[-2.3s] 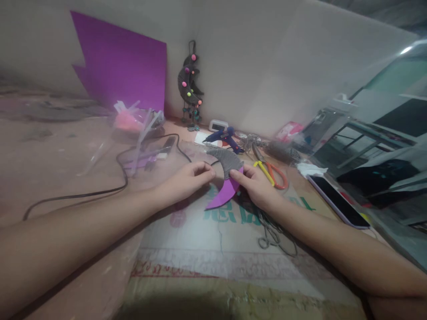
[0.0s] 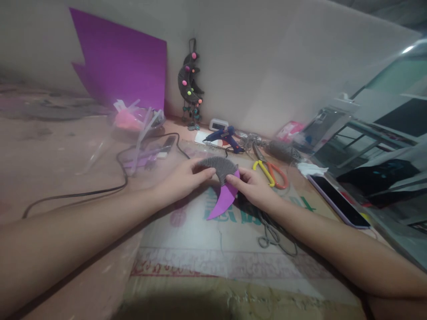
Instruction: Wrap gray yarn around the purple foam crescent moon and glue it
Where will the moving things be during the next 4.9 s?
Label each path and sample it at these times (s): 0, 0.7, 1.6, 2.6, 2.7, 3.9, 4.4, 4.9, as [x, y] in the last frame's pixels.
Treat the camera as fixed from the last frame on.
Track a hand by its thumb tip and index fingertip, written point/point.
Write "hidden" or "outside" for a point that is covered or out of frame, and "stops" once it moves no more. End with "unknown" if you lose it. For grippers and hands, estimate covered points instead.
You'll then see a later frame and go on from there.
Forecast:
left hand: [217, 170]/[219, 172] [220, 176]/[217, 182] [222, 180]/[216, 188] [222, 185]/[221, 187] [222, 185]/[220, 188] [221, 178]/[219, 183] stops
right hand: [226, 177]/[229, 183] [227, 176]/[230, 185] [227, 175]/[231, 186] [222, 182]/[225, 187] [223, 182]/[226, 187] [228, 173]/[231, 186] [235, 165]/[235, 183] [233, 167]/[236, 183]

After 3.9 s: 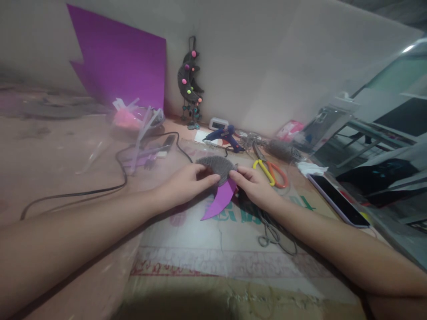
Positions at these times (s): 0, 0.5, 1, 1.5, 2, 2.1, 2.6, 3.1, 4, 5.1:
left hand: [221, 177]/[219, 182] [221, 176]/[220, 179] [220, 176]/[220, 181] [221, 177]/[222, 180] [220, 176]/[217, 181] [220, 176]/[217, 181] [220, 175]/[217, 181] [217, 168]/[213, 178] [218, 170]/[213, 181] [220, 174]/[214, 185]
right hand: [228, 172]/[232, 185] [235, 164]/[235, 182] [233, 167]/[236, 182] [234, 164]/[237, 182] [230, 169]/[235, 184] [231, 168]/[235, 184] [230, 170]/[234, 183] [226, 176]/[227, 182] stops

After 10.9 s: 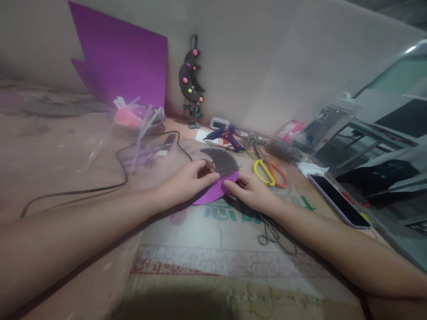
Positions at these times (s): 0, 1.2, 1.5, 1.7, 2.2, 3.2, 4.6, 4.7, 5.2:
purple foam crescent partly wrapped in yarn: [225, 176] [223, 174] [223, 173] [223, 173] [224, 173] [223, 172] [209, 148] [209, 148] [220, 157]
loose gray yarn: [274, 232] [274, 232] [274, 232] [274, 232] [274, 232] [274, 232] [269, 215] [258, 210] [249, 206]
left hand: [219, 175]/[215, 178] [219, 173]/[216, 175] [218, 172]/[215, 172] [218, 173]/[215, 176] [218, 172]/[215, 177] [215, 165]/[215, 180] [205, 150]/[198, 158] [206, 150]/[199, 157] [207, 153]/[203, 166]
right hand: [224, 183]/[225, 190] [223, 183]/[222, 188] [223, 183]/[223, 189] [223, 183]/[223, 189] [223, 183]/[223, 189] [234, 179]/[233, 179] [279, 215]/[295, 224] [286, 244]/[292, 257] [260, 161]/[256, 155]

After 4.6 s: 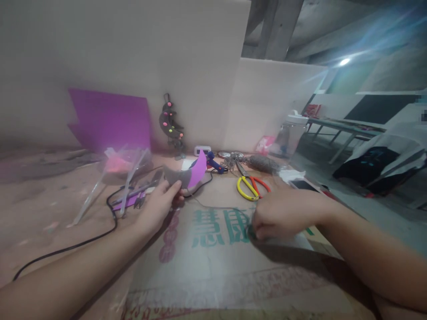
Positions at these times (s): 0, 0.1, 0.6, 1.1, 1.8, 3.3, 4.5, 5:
purple foam crescent partly wrapped in yarn: [189, 178] [188, 177] [198, 184] [203, 193] [198, 187] stops
blue hot glue gun: [213, 161] [213, 161] [213, 161] [207, 160] [225, 142] [232, 199] stops
loose gray yarn: [250, 229] [237, 227] [229, 224] stops
left hand: [184, 181]/[181, 188] [185, 181]/[181, 187] [186, 183]/[186, 194] [192, 190]/[194, 200] [187, 184]/[188, 194] stops
right hand: [257, 228]/[271, 234] [260, 256]/[268, 268] [239, 179]/[235, 173] [209, 168]/[210, 160] [218, 148]/[218, 149] [223, 207]/[227, 204] stops

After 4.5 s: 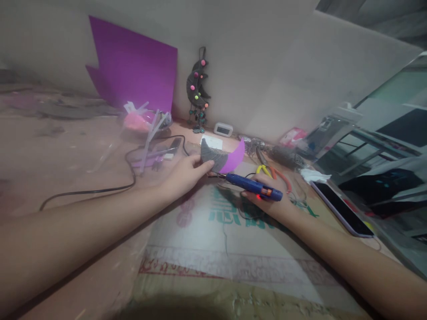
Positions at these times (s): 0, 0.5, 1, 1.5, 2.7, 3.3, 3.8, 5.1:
blue hot glue gun: [253, 186] [254, 186] [255, 185] [256, 182] [261, 177] [262, 175] [264, 174] [262, 182]
right hand: [243, 192]/[250, 191] [242, 192]/[250, 191] [244, 191]/[251, 191] [244, 189]/[253, 189] [248, 183]/[256, 184] [249, 180]/[257, 183] [250, 178]/[260, 183] [246, 188]/[250, 183]

